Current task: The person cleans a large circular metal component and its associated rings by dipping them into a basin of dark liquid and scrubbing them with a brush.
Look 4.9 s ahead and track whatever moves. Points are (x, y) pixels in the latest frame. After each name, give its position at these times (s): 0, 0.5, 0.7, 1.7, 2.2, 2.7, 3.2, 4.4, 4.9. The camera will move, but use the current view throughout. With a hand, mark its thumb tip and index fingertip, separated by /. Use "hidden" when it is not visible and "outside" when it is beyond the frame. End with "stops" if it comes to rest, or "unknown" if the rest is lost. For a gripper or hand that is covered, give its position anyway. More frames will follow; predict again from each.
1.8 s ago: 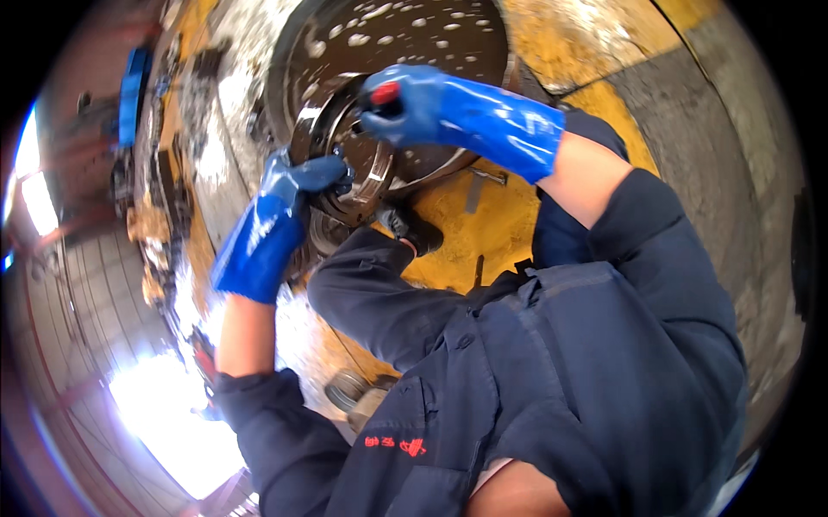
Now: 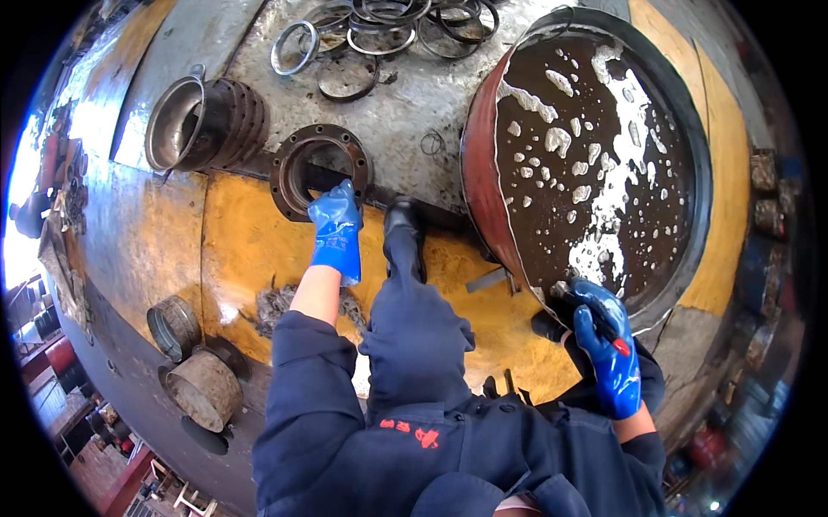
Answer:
brush with red-tipped black handle: (590, 317) (591, 316) (592, 318) (593, 266) (671, 240) (671, 231) (670, 229) (652, 230) (640, 221)
left hand: (360, 209)/(344, 192) (351, 206)/(342, 186) (352, 204)/(344, 187) (536, 182)/(515, 119) (532, 180)/(531, 129) (537, 165)/(538, 114) (533, 146)/(546, 106) (533, 113)/(533, 97) (552, 114)/(549, 103)
right hand: (582, 315)/(581, 293) (582, 312)/(582, 292) (583, 314)/(582, 292) (597, 274)/(592, 263) (675, 239)/(662, 232) (676, 233)/(662, 230) (674, 231)/(661, 229) (653, 228)/(646, 229) (642, 228)/(634, 221)

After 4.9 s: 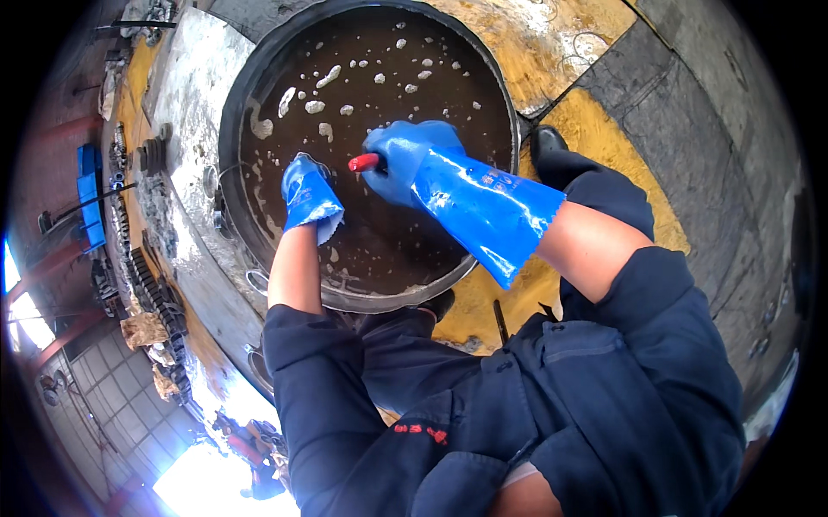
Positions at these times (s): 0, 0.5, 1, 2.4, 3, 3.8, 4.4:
dark metal flange ring with bolt holes: hidden (281, 180) (285, 228) (332, 242) (338, 243) (330, 247) (326, 234)
brush with red-tipped black handle: (375, 164) (374, 162) (380, 155) (311, 166) (311, 171) (410, 240) (347, 204)
left hand: (321, 169)/(313, 167) (285, 180)/(280, 184) (255, 222)/(260, 224) (284, 266)/(296, 244) (277, 264)/(290, 241) (280, 252)/(287, 236) (299, 225)/(303, 219)
right hand: (376, 171)/(380, 165) (374, 174)/(381, 169) (386, 168)/(391, 162) (298, 177)/(309, 184) (298, 186)/(317, 189) (407, 246)/(395, 239) (345, 211)/(344, 194)

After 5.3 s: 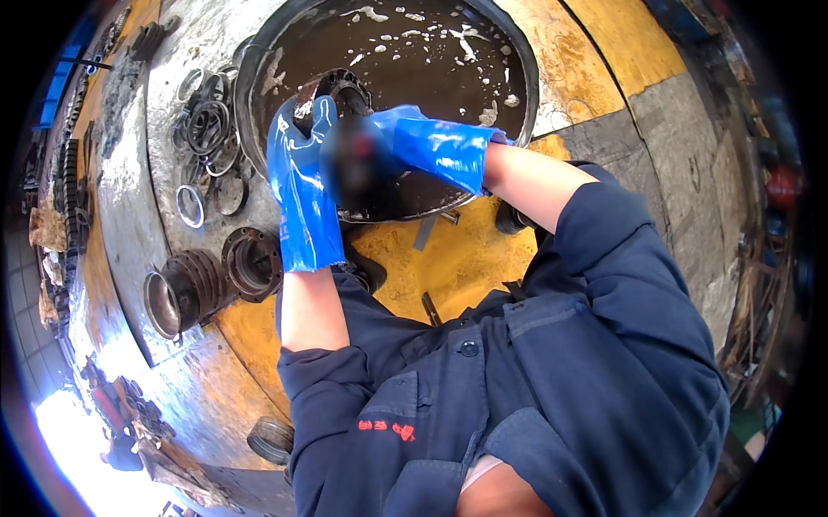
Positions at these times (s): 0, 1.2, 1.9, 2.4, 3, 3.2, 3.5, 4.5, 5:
brush with red-tipped black handle: (358, 153) (380, 111) (361, 126) (376, 126) (352, 64) (396, 86) (396, 108) (395, 59) (357, 175)
left hand: (321, 102)/(296, 102) (319, 101)/(295, 97) (313, 103)/(298, 102) (296, 108)/(294, 108) (260, 141)/(290, 132) (250, 152)/(282, 141) (250, 139)/(283, 130) (270, 104)/(305, 102) (245, 124)/(284, 117)
right hand: (363, 158)/(363, 149) (356, 120)/(354, 125) (362, 124)/(335, 111) (368, 132)/(377, 131) (340, 68)/(349, 86) (385, 77)/(392, 95) (386, 101)/(393, 117) (397, 56)/(398, 60) (348, 177)/(333, 159)

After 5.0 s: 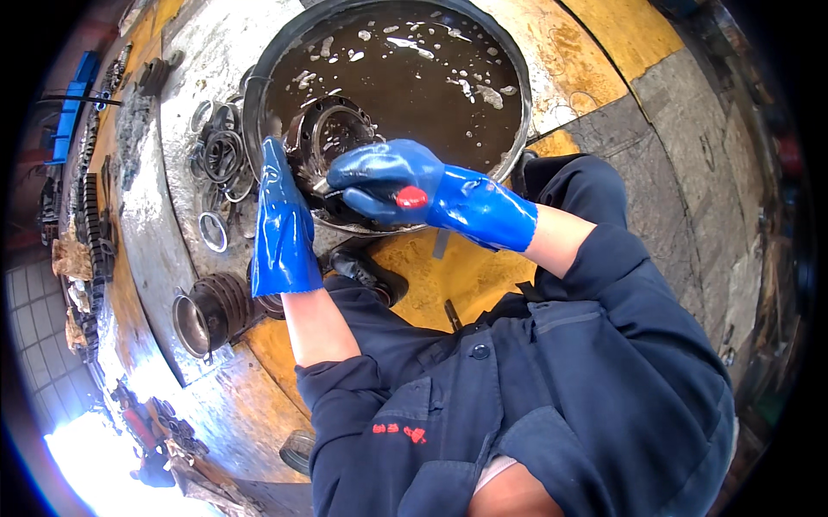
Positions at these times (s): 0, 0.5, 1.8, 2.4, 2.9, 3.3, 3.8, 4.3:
dark metal flange ring with bolt holes: (336, 153) (335, 156) (355, 145) (353, 151) (338, 158) (332, 162) (343, 158) (335, 162)
brush with red-tipped black handle: (360, 193) (376, 220) (386, 223) (432, 162) (341, 166) (380, 101) (397, 120) (393, 138)
left hand: (255, 152)/(292, 141) (252, 157)/(292, 146) (290, 121)/(329, 118) (291, 120)/(321, 118) (268, 153)/(302, 143) (273, 164)/(296, 153) (291, 140)/(305, 138) (287, 144)/(304, 142)
right hand: (352, 195)/(336, 180) (378, 224)/(358, 206) (376, 215)/(362, 203) (428, 170)/(425, 164) (329, 172)/(319, 159) (375, 93)/(375, 111) (386, 113)/(392, 121) (380, 134)/(389, 148)

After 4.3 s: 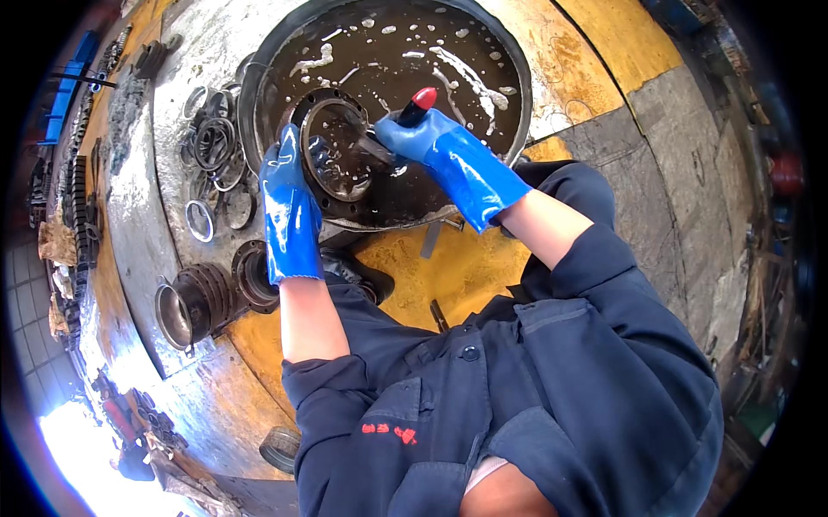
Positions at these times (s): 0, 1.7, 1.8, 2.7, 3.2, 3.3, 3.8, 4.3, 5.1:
dark metal flange ring with bolt holes: (335, 153) (341, 146) (340, 147) (355, 152) (359, 140) (365, 140) (356, 145) (357, 146) (351, 152)
brush with red-tipped black handle: (395, 133) (369, 121) (368, 128) (423, 61) (415, 54) (428, 69) (418, 59) (404, 52) (431, 77)
left hand: (288, 130)/(304, 130) (301, 126)/(310, 131) (306, 123)/(315, 129) (366, 144)/(359, 114) (362, 152)/(357, 121) (363, 152)/(356, 121) (362, 156)/(355, 125) (362, 156)/(355, 122) (370, 115)/(362, 104)
right hand: (382, 128)/(389, 143) (345, 133)/(348, 140) (349, 135)/(351, 140) (408, 51)/(413, 68) (406, 48)/(407, 62) (422, 55)/(418, 66) (409, 43)/(414, 59) (400, 40)/(404, 60) (429, 89)/(433, 94)

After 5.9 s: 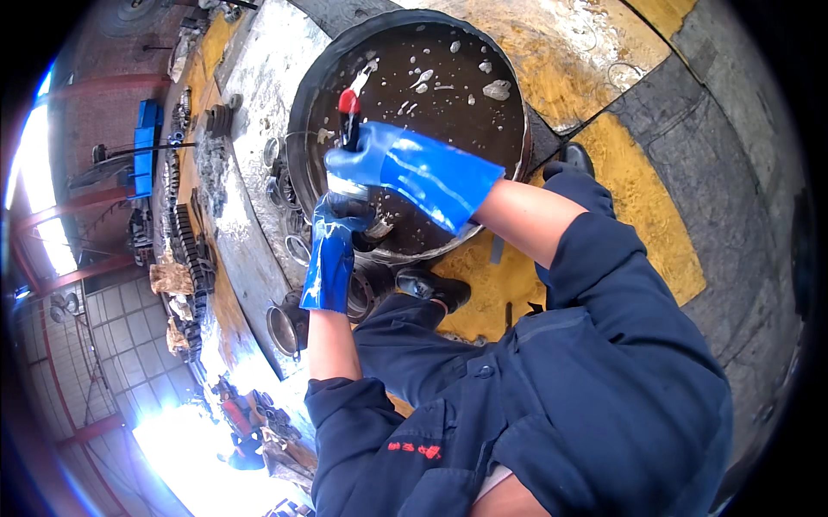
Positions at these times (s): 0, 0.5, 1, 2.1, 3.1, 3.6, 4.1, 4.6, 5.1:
dark metal flange ring with bolt holes: (362, 211) (382, 193) stops
brush with red-tipped black handle: (349, 149) (427, 117) (381, 116) (423, 136) (409, 152) (405, 151) (369, 141) (372, 137) (396, 129)
left hand: (368, 216)/(360, 192) (370, 208)/(358, 183) (355, 196)/(345, 181) (358, 194)/(347, 179) (356, 192)/(350, 174) (357, 194)/(345, 177) (358, 200)/(348, 173) (364, 195)/(347, 172) (363, 187)/(347, 174)
right hand: (327, 155)/(349, 168) (416, 113)/(424, 117) (365, 117)/(370, 133) (412, 129)/(421, 141) (399, 152)/(410, 156) (396, 153)/(403, 158) (357, 147)/(355, 149) (363, 137)/(358, 139) (380, 135)/(378, 135)

